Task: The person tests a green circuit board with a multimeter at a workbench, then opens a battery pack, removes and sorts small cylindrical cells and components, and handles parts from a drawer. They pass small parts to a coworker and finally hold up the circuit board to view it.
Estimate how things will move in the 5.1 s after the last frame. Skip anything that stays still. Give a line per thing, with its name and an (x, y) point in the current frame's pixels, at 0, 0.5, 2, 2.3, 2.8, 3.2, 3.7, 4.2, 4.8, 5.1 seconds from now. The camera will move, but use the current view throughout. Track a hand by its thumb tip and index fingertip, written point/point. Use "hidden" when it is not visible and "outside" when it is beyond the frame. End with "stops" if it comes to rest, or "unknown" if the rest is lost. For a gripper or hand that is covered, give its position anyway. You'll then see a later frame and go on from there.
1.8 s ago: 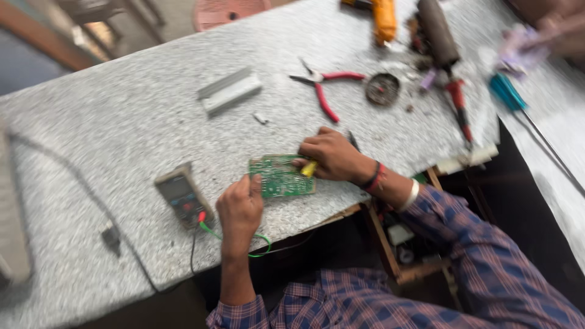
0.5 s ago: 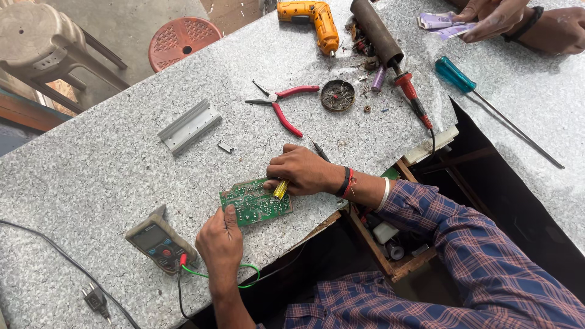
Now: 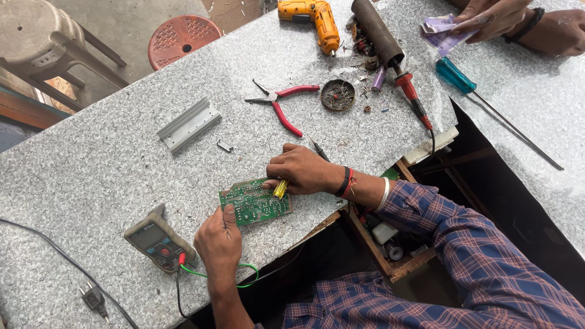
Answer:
left hand: (230, 205)/(230, 216) (231, 206)/(230, 221) (229, 205)/(232, 217) (230, 204)/(230, 220) (236, 205)/(230, 217) (244, 207)/(232, 216) (243, 207)/(228, 220) (241, 206)/(230, 218) (235, 204)/(231, 218) (233, 205)/(231, 217)

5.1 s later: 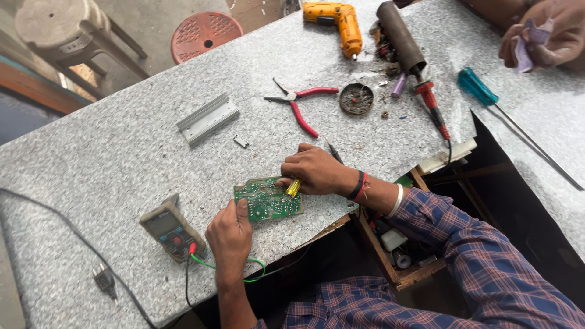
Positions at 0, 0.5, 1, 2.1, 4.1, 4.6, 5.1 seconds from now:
green circuit board: (268, 199) (268, 199) (260, 192) (214, 226) hidden hidden hidden
small yellow screwdriver: (294, 187) (294, 187) (287, 179) (202, 197) hidden hidden hidden
left hand: (244, 200)/(241, 212) (242, 200)/(240, 213) (260, 195)/(248, 199) outside unknown
right hand: (278, 186)/(293, 179) (278, 185)/(294, 179) (286, 172)/(286, 154) (81, 297)/(87, 284) outside outside outside

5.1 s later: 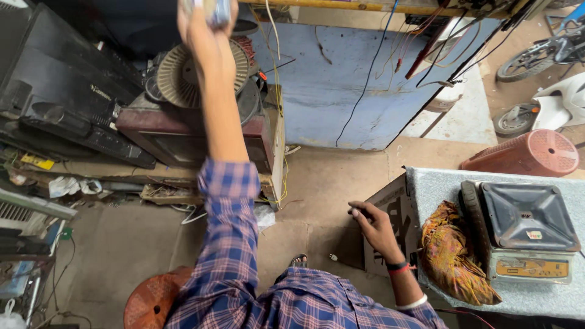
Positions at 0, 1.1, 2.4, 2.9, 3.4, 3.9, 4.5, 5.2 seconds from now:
blue and white battery pack: (212, 11) (450, 220) (428, 222) (429, 226) (419, 228) (435, 219) (439, 216) (439, 216)
small wrapped battery cells: hidden hidden hidden hidden hidden (424, 249) (389, 287) outside
small wrapped battery cells: hidden hidden hidden hidden hidden hidden (389, 277) outside
left hand: (202, 18)/outside (445, 226)/(439, 208) (420, 217)/(421, 217) (417, 222)/(419, 223) (426, 231)/(424, 221) (436, 219)/(443, 209) (387, 282)/(387, 279) outside
right hand: (354, 212)/(351, 204) (450, 216)/(466, 202) (424, 223)/(438, 227) (425, 224)/(448, 234) (409, 234)/(426, 243) (423, 251)/(433, 255) (382, 280)/(398, 285) outside

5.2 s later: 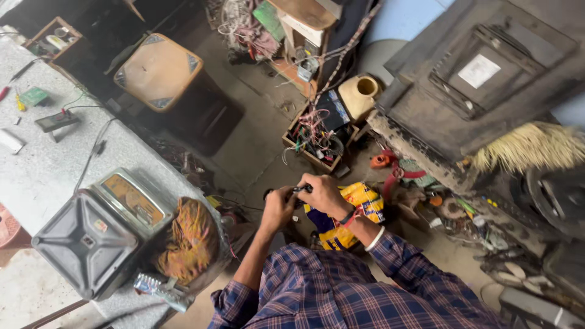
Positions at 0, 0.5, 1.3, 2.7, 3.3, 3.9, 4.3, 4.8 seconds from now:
small wrapped battery cells: (304, 189) (207, 155) (135, 63) (61, 33) outside outside outside outside
small wrapped battery cells: (294, 191) (203, 164) (135, 74) (30, 103) (59, 68) (80, 48) (70, 38) (68, 45)
left hand: (294, 195)/(293, 189) (205, 162)/(205, 164) (135, 69)/(133, 71) (27, 94)/(29, 100) (51, 65)/(55, 71) (70, 40)/(79, 44) (54, 38)/(59, 42) (51, 40)/(57, 43)
right hand: (299, 190)/(301, 185) (210, 163)/(209, 162) (139, 65)/(140, 71) (53, 34)/(59, 41) outside outside outside outside

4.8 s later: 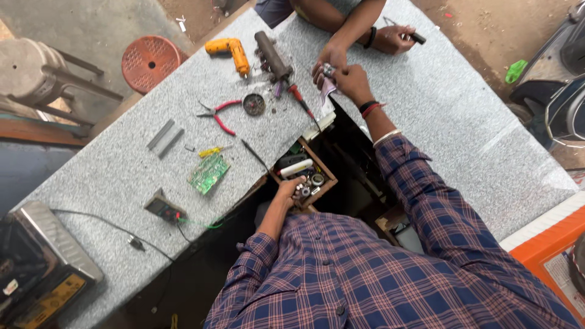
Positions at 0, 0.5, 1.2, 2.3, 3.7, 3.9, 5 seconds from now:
small wooden drawer: (303, 172) (303, 172) (287, 167) (295, 160) stops
white remote in plastic wrap: hidden hidden hidden hidden (342, 162) (342, 162) (368, 197)
clear packet with yellow header: hidden hidden hidden hidden (331, 169) (331, 169) (354, 178)
left hand: (310, 168)/(306, 174) (324, 196)/(317, 199) (310, 191)/(303, 184) (305, 169)/(307, 171) (342, 187)/(343, 183) (336, 192)/(333, 192) (344, 161)/(344, 161)
right hand: (324, 62)/(331, 73) (363, 134)/(363, 141) (397, 199)/(395, 194) (376, 155)/(380, 162) (367, 221)/(375, 222) (364, 226)/(374, 225) (374, 203)/(385, 192)

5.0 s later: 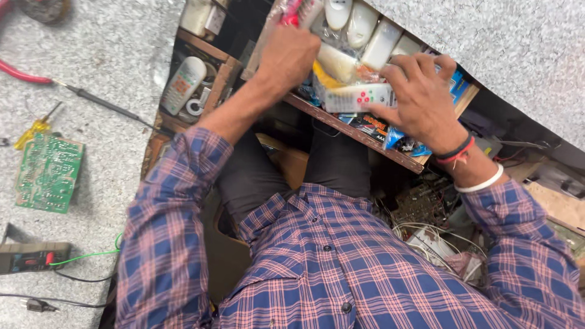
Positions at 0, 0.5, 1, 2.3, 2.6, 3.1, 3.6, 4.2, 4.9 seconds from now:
white remote in plastic wrap: (360, 98) (413, 63) (389, 85) (377, 80) (378, 72) (377, 58) (384, 76) (389, 67) (389, 67)
clear packet with yellow header: (327, 75) (340, 50) (326, 54) stops
black and orange battery box: (369, 125) (369, 125) (369, 125) (360, 125) (357, 118) (353, 108) (291, 58) (320, 96) (305, 110)
left hand: (303, 53)/(304, 54) (303, 35)/(308, 22) (356, 120)/(363, 107) (332, 121)/(323, 101) (316, 108)/(330, 94) (326, 127)/(331, 89) (290, 80)/(290, 60) (328, 114)/(314, 76) (299, 123)/(302, 83)
right hand: (370, 106)/(386, 79) (408, 90)/(427, 69) (434, 113)/(437, 98) (390, 141)/(370, 123) (386, 122)/(377, 113) (364, 110)/(379, 93) (385, 104)/(390, 95) (330, 113)/(336, 74) (332, 121)/(312, 83)

